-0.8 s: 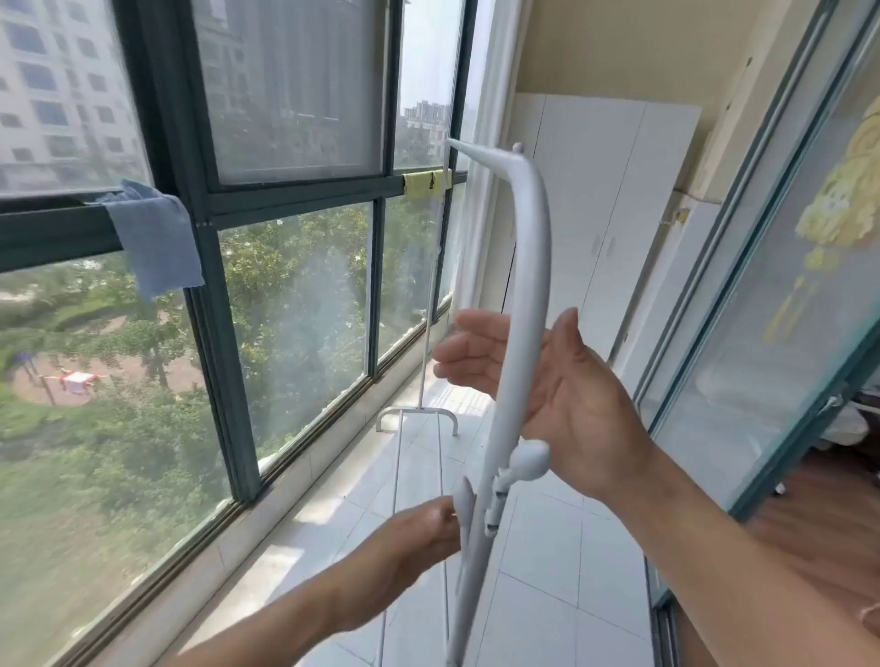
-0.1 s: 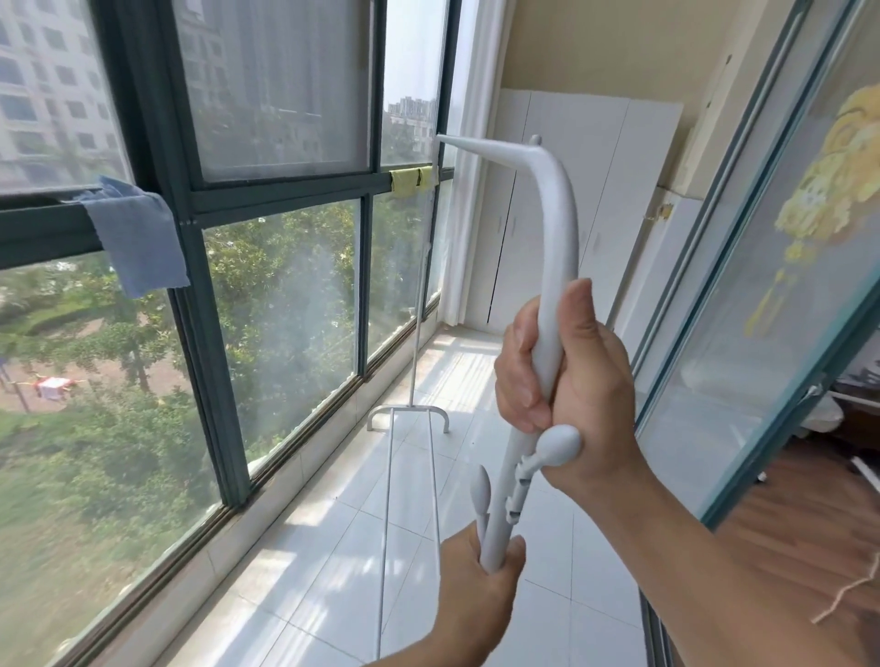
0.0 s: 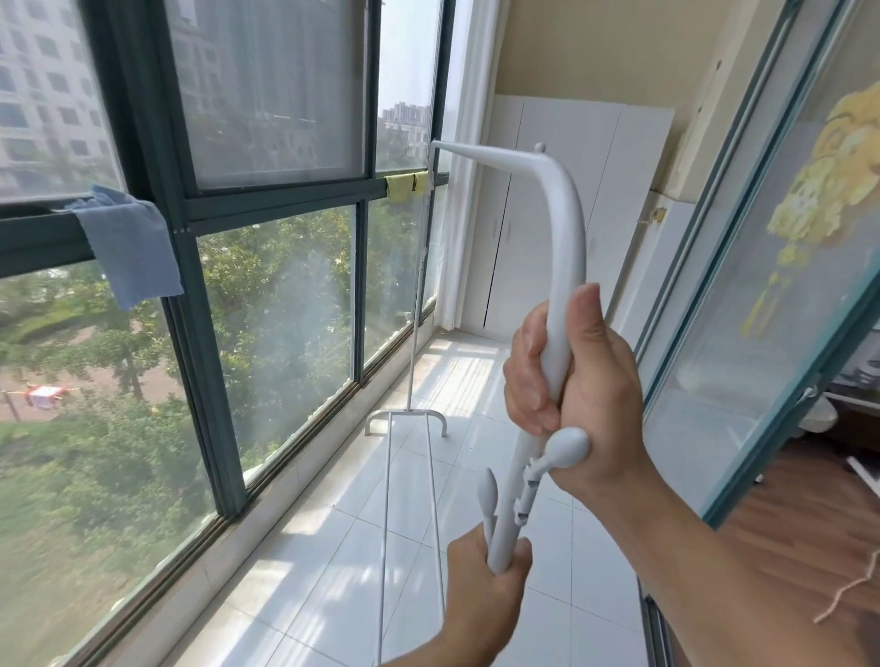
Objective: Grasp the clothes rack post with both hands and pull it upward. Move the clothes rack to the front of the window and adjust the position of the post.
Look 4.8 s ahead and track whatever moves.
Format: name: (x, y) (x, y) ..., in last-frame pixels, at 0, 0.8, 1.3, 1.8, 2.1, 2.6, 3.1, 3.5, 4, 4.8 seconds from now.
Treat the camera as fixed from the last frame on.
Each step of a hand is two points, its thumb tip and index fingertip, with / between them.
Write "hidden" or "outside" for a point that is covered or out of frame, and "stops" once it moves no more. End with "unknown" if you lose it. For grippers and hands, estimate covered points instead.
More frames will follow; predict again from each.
white metal clothes rack: (516, 492) (533, 358) (534, 294) (528, 258) (534, 249) (523, 233) (511, 227) (508, 227) (506, 231) (501, 250)
left hand: (524, 547)/(501, 576) (536, 402)/(524, 409) (538, 323)/(530, 328) (529, 286)/(524, 285) (534, 271)/(531, 270) (524, 252)/(520, 251) (512, 244)/(508, 244) (512, 244)/(509, 246) (512, 245)/(509, 248) (497, 246)/(489, 250)
right hand: (588, 291)/(535, 358) (572, 222)/(549, 259) (560, 192)/(546, 216) (547, 178)/(536, 196) (549, 179)/(543, 196) (536, 173)/(530, 188) (521, 172)/(516, 184) (518, 174)/(512, 184) (517, 179)/(507, 184) (535, 215)/(525, 220)

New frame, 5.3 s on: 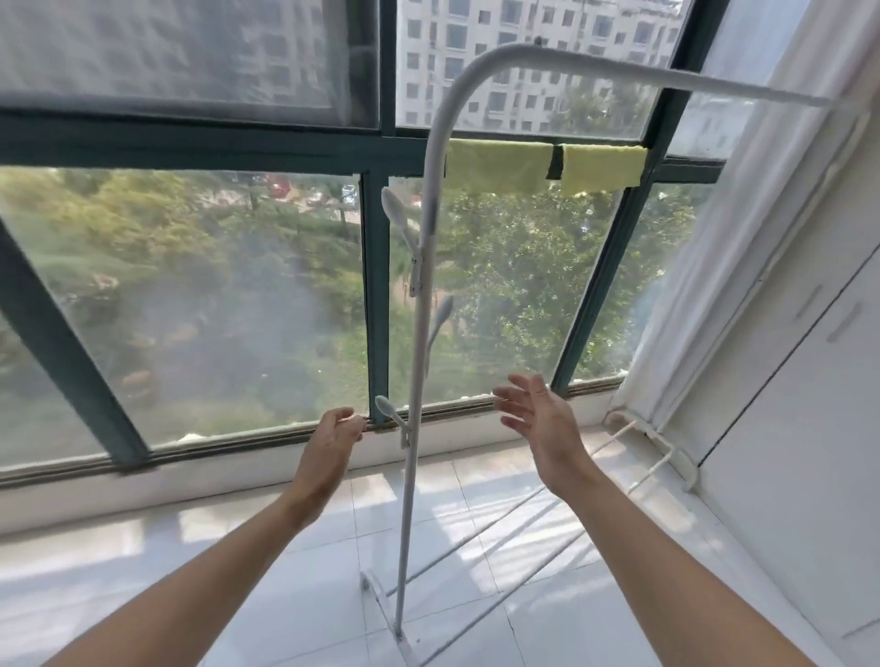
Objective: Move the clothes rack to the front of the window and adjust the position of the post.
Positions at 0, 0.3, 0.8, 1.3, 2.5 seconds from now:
white metal clothes rack: (419, 360) (419, 360) (421, 368) (392, 346) (352, 259)
left hand: (361, 414)/(361, 410) (407, 416)/(396, 408) (434, 429)/(408, 418) (398, 388)/(381, 389) (359, 299)/(348, 299)
right hand: (532, 372)/(504, 380) (531, 345)/(506, 350) (440, 335)/(432, 325) (388, 320)/(399, 303) (346, 232)/(363, 225)

